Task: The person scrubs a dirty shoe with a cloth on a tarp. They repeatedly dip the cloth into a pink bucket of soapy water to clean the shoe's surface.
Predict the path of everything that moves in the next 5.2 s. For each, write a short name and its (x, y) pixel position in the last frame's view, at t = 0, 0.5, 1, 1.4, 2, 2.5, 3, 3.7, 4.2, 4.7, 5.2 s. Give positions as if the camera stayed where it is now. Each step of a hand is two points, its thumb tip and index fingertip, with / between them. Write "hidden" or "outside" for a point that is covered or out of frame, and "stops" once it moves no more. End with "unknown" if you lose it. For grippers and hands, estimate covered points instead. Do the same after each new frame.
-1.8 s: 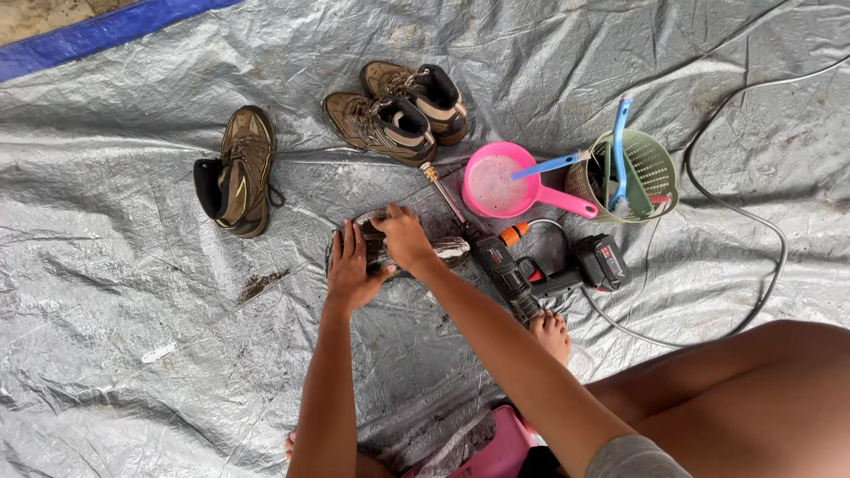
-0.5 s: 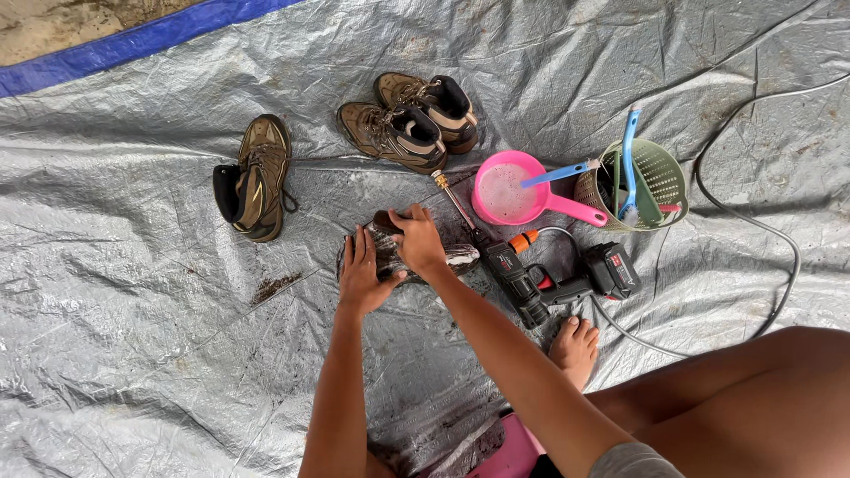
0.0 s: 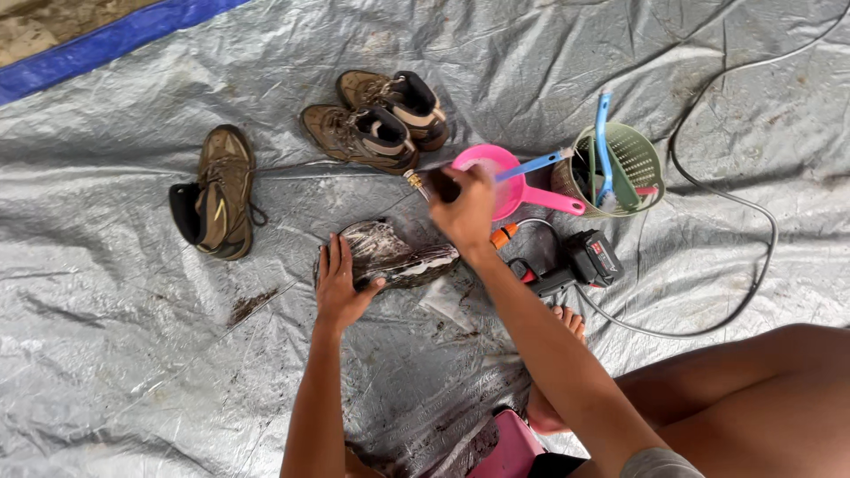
dark brown scrubbing brush: (442, 186) (476, 176) (395, 210) (389, 250) (393, 252) (390, 250) (399, 248) (388, 232) (389, 232) (384, 206) (377, 196)
left hand: (388, 279)/(344, 236) (391, 276)/(347, 234) (390, 275)/(343, 234) (391, 281)/(338, 235) (391, 283)/(342, 236) (388, 277)/(342, 228) (397, 277)/(327, 238) (400, 295)/(352, 220) (396, 319)/(361, 221) stops
right hand: (435, 196)/(443, 171) (471, 189)/(479, 169) (399, 227)/(388, 201) (393, 256)/(384, 246) (383, 264)/(376, 250) (391, 252)/(380, 240) (385, 254)/(385, 234) (382, 249)/(386, 219) (381, 248)/(386, 215) (374, 222)/(376, 190) (370, 210)/(368, 182)

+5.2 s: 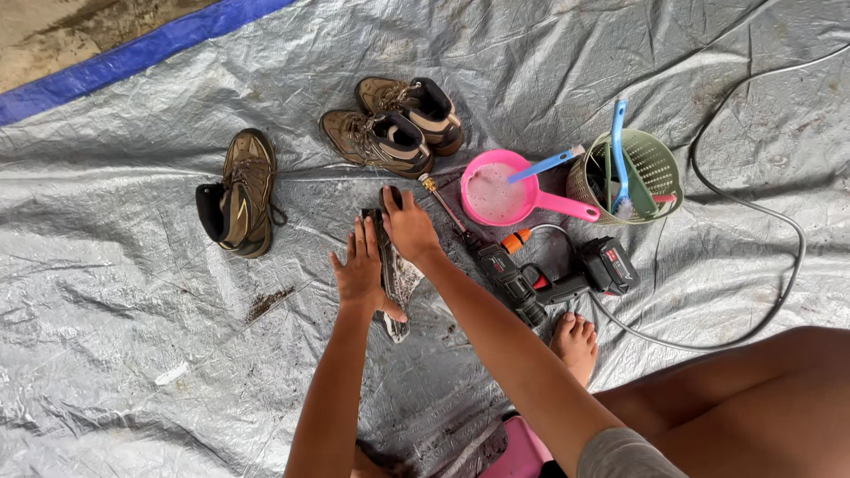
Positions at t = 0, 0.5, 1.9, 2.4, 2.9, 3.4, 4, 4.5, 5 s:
dark brown scrubbing brush: (392, 200) (382, 206) (406, 243) (405, 239) (407, 217) (402, 208) (400, 213) (384, 205) (391, 206)
right hand: (385, 213)/(384, 186) (373, 218)/(373, 190) (402, 264)/(398, 231) (399, 258)/(398, 226) (397, 232)/(399, 202) (394, 223)/(400, 194) (392, 230)/(397, 200) (379, 218)/(374, 188) (385, 217)/(383, 189)

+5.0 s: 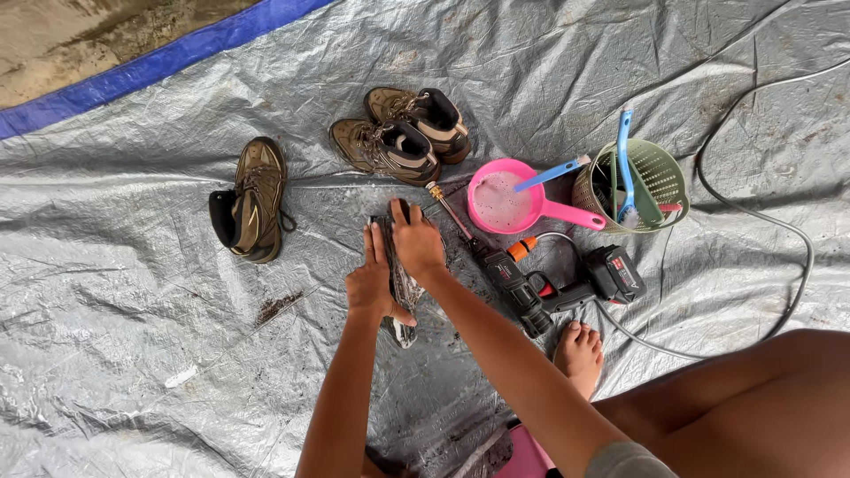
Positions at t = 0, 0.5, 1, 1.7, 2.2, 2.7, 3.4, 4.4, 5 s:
dark brown scrubbing brush: (400, 212) (414, 214) (425, 217) (422, 224) (416, 217) (416, 218) (434, 250) (427, 232) (425, 236)
left hand: (411, 322)/(375, 228) (409, 319)/(377, 229) (391, 304)/(384, 223) (412, 325)/(383, 229) (407, 331)/(389, 227) (397, 313)/(397, 224) (400, 316)/(395, 224) (405, 323)/(396, 224) (406, 325)/(398, 225)
right hand: (394, 224)/(392, 196) (405, 224)/(409, 198) (419, 233)/(419, 202) (414, 238)/(417, 208) (408, 228)/(410, 201) (408, 230)/(410, 202) (425, 265)/(425, 237) (420, 247)/(421, 217) (415, 252)/(419, 222)

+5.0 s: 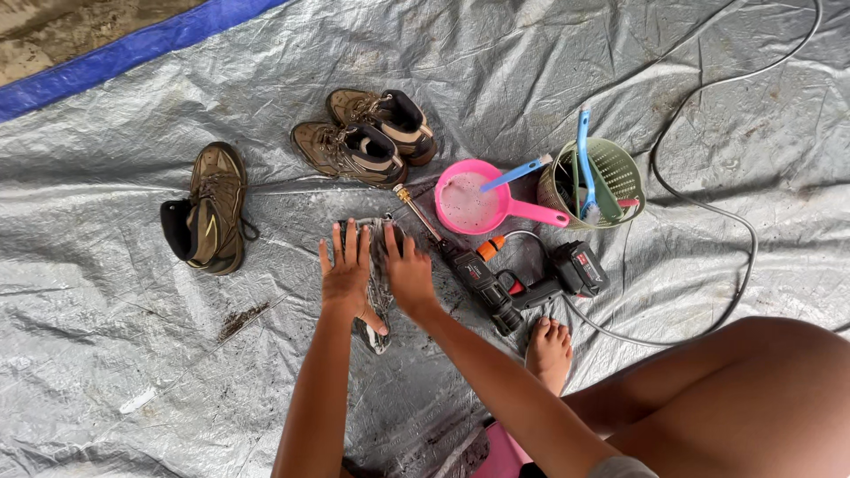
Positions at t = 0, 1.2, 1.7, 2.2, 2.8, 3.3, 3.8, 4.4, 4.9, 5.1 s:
dark brown scrubbing brush: (394, 239) (412, 253) (410, 255) (401, 253) (404, 259) (402, 257) (401, 249) (398, 261) (400, 258) (388, 242)
right hand: (386, 255)/(388, 225) (404, 266)/(403, 239) (402, 271)/(400, 244) (393, 268)/(392, 239) (398, 276)/(393, 247) (395, 271)/(392, 243) (394, 266)/(391, 236) (391, 276)/(387, 247) (391, 276)/(390, 245) (385, 257)/(379, 225)

